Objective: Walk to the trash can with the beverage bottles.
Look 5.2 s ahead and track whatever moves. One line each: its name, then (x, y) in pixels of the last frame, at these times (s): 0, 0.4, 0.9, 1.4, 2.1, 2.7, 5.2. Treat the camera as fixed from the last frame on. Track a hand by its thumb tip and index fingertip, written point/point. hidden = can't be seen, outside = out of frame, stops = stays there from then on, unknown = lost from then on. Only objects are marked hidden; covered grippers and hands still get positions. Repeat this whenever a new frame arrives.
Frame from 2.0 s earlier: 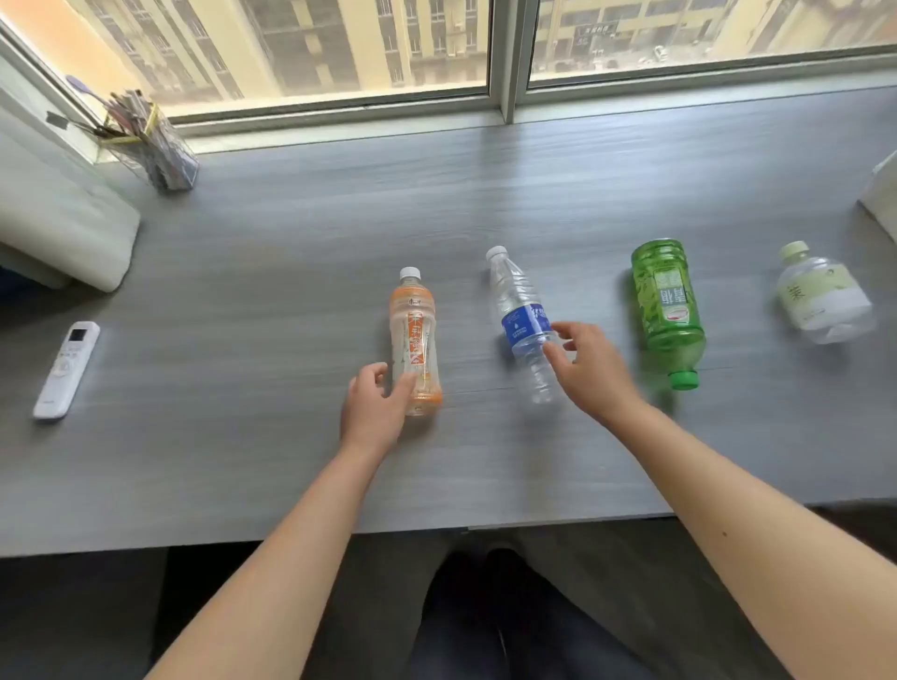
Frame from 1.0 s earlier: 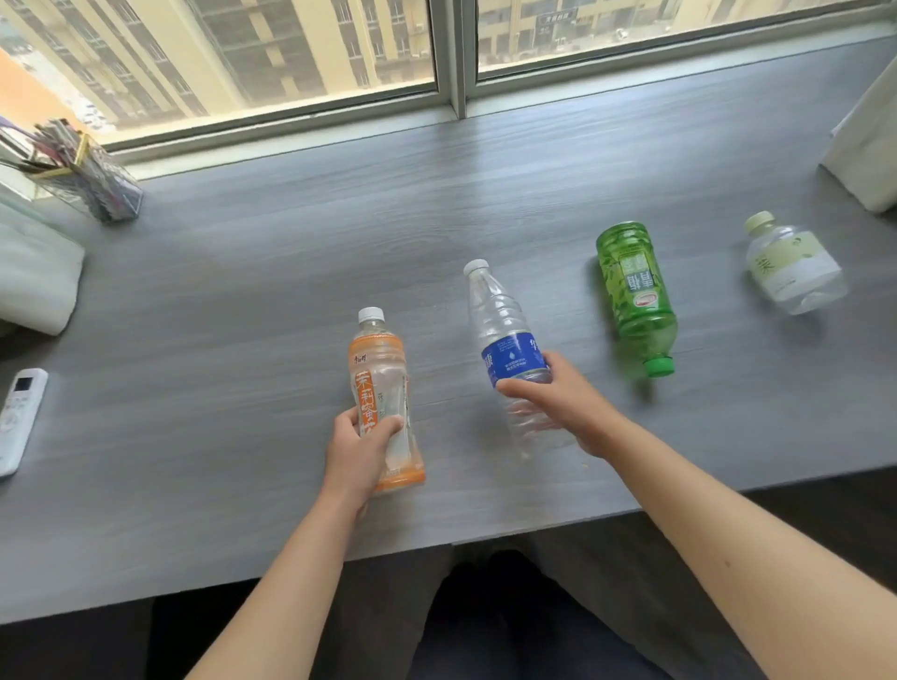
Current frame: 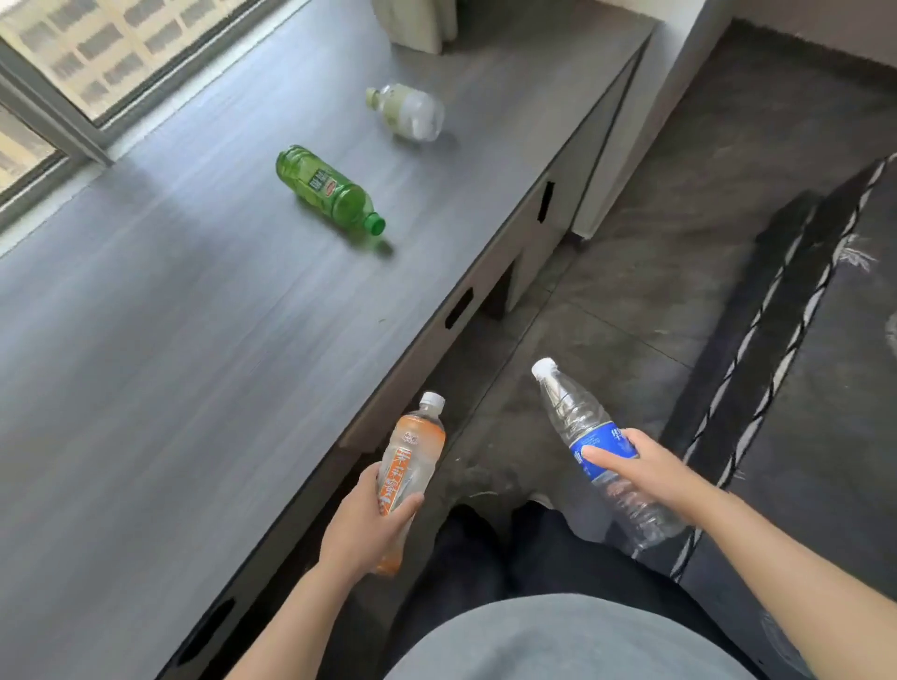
orange-label drink bottle: (406, 477) (454, 477) (511, 375) (601, 282) (673, 150) (753, 65) outside
clear water bottle with blue label: (605, 454) (756, 518) (794, 514) (887, 443) outside outside outside
left hand: (424, 491)/(396, 466) (468, 491)/(439, 468) (527, 384)/(497, 367) (617, 288)/(583, 277) (689, 153)/(651, 155) (771, 70)/(733, 76) outside
right hand: (581, 451)/(593, 445) (725, 508)/(736, 515) (763, 497)/(784, 519) (853, 429)/(882, 455) outside outside outside

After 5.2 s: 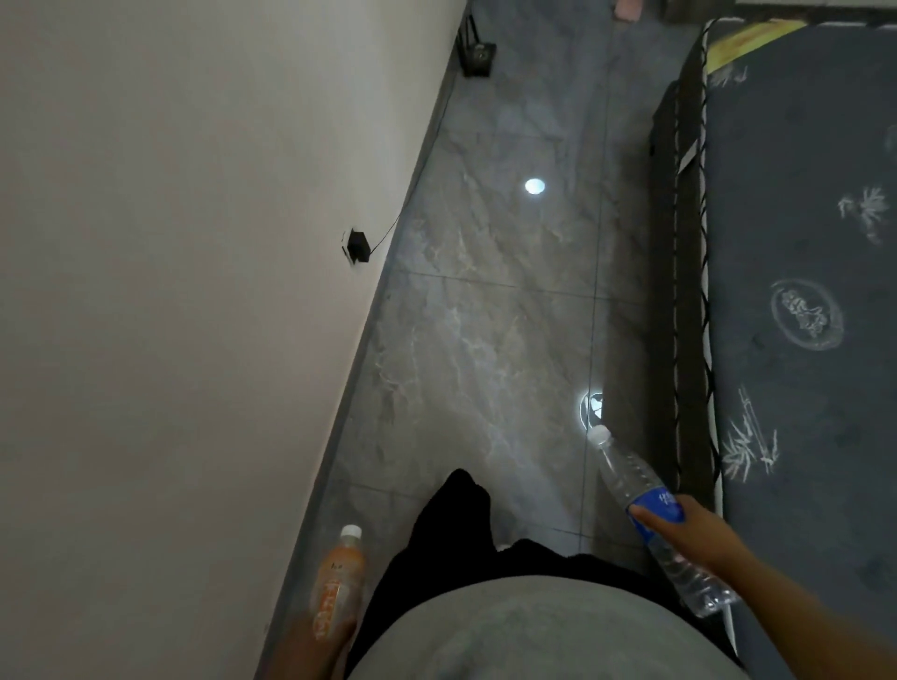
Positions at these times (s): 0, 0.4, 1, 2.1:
orange-label drink bottle: (334, 600) (354, 397) hidden hidden
clear water bottle with blue label: (659, 517) (660, 495) hidden hidden
left hand: outside/(337, 678) (368, 400)/(343, 396) unknown
right hand: (632, 510)/(663, 506) (631, 478)/(666, 505) unknown

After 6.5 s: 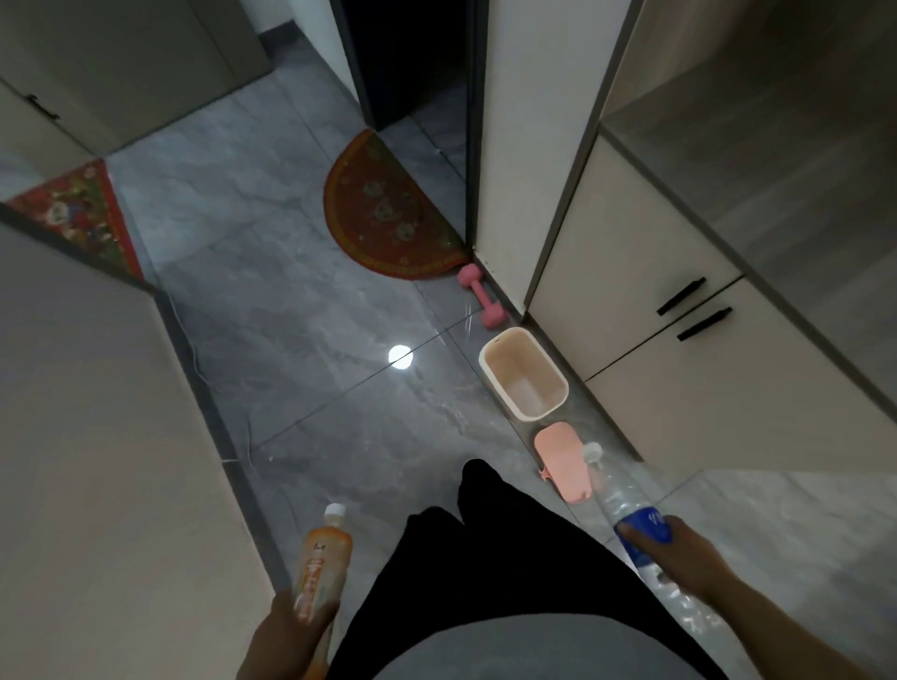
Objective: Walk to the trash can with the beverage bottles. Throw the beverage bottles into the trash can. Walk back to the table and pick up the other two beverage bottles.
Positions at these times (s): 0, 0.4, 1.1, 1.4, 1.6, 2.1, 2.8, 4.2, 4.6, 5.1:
orange-label drink bottle: hidden (287, 478) (396, 339) (475, 346) (509, 361) (522, 381) hidden (512, 384) stops
clear water bottle with blue label: (645, 536) (597, 486) (514, 488) (511, 458) (511, 450) (506, 427) (522, 387) (530, 382) stops
right hand: (619, 529)/(636, 546) (567, 465)/(586, 481) (496, 449)/(520, 472) (510, 423)/(529, 440) (510, 418)/(525, 433) (504, 402)/(520, 409) (512, 372)/(537, 368) (526, 412)/(519, 412) (540, 486)/(531, 480) (438, 587)/(426, 574)

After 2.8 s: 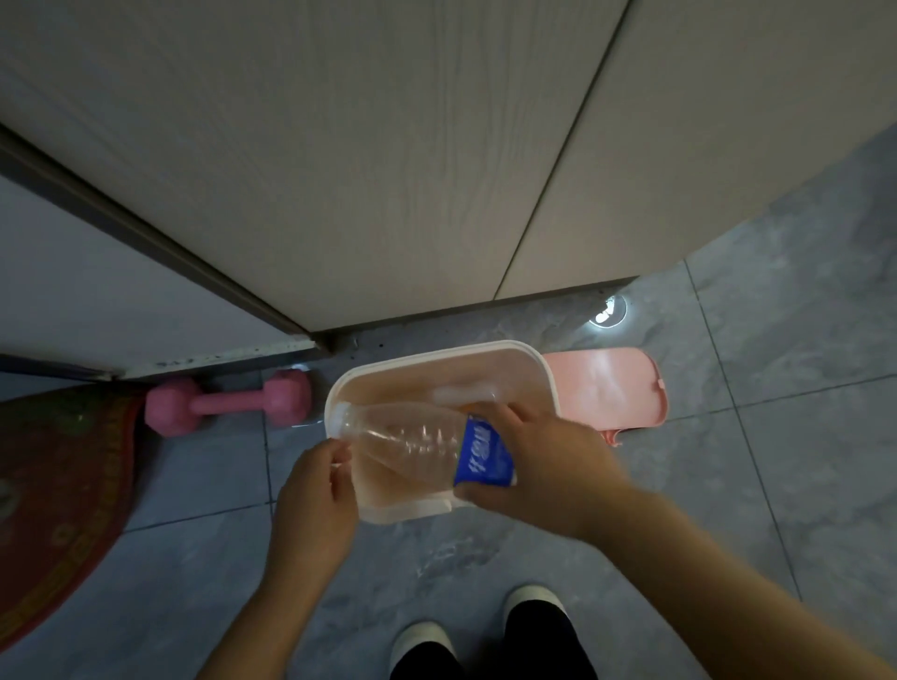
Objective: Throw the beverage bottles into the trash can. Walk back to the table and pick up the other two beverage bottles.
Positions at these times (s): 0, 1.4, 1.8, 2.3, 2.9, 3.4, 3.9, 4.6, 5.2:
clear water bottle with blue label: (479, 451) (454, 401) (454, 401) (454, 401) (454, 401) hidden hidden hidden hidden
left hand: (341, 462)/(348, 440) (388, 637)/(408, 606) unknown
right hand: (450, 491)/(461, 406) (658, 584)/(626, 587) unknown

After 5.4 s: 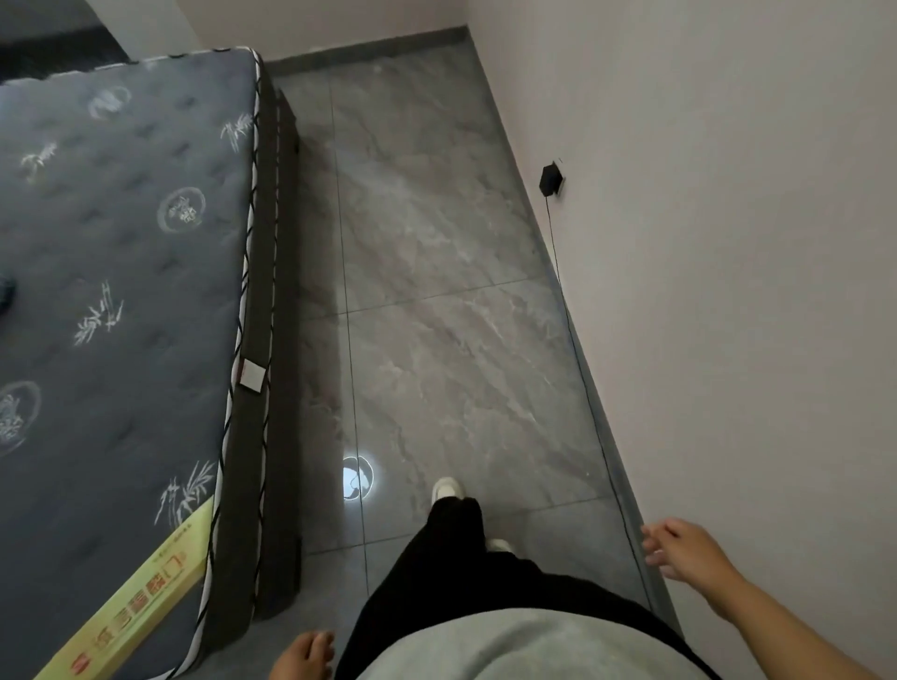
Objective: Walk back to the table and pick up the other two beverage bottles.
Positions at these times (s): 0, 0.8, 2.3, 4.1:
left hand: (327, 633)/(338, 641) (365, 290)/(373, 297) (344, 109)/(349, 115) outside
right hand: (654, 528)/(642, 541) (614, 295)/(607, 305) (511, 47)/(505, 56) outside

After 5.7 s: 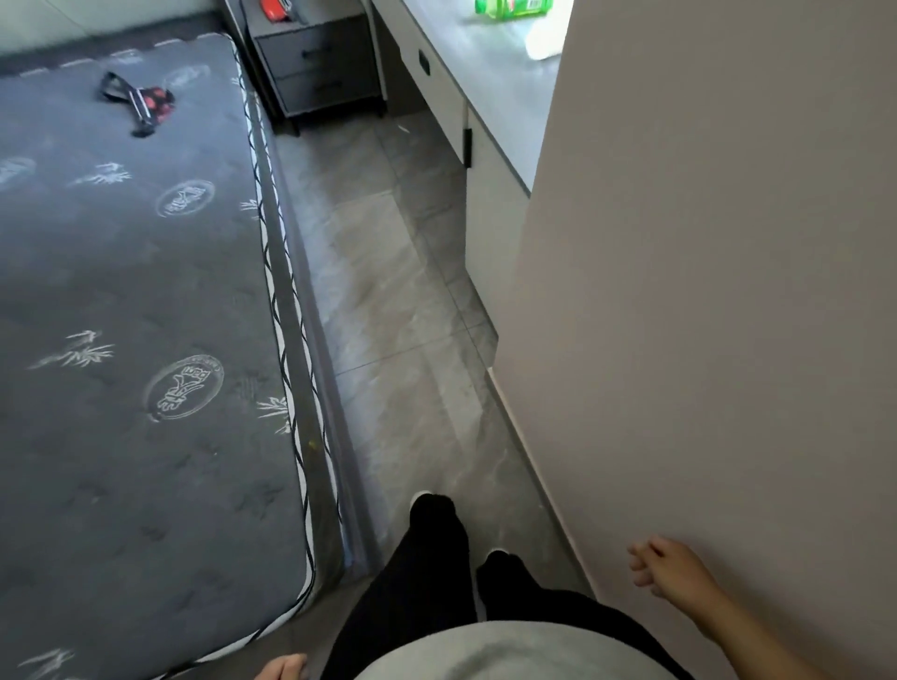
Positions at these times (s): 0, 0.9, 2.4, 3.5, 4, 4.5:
left hand: outside (266, 376)/(279, 379) (264, 144)/(270, 142) (397, 17)/(402, 21) outside (520, 8)/(521, 6)
right hand: (641, 548)/(628, 561) (514, 308)/(505, 316) (441, 135)/(434, 139) (466, 75)/(459, 65) (535, 19)/(537, 27) (556, 22)/(573, 34)

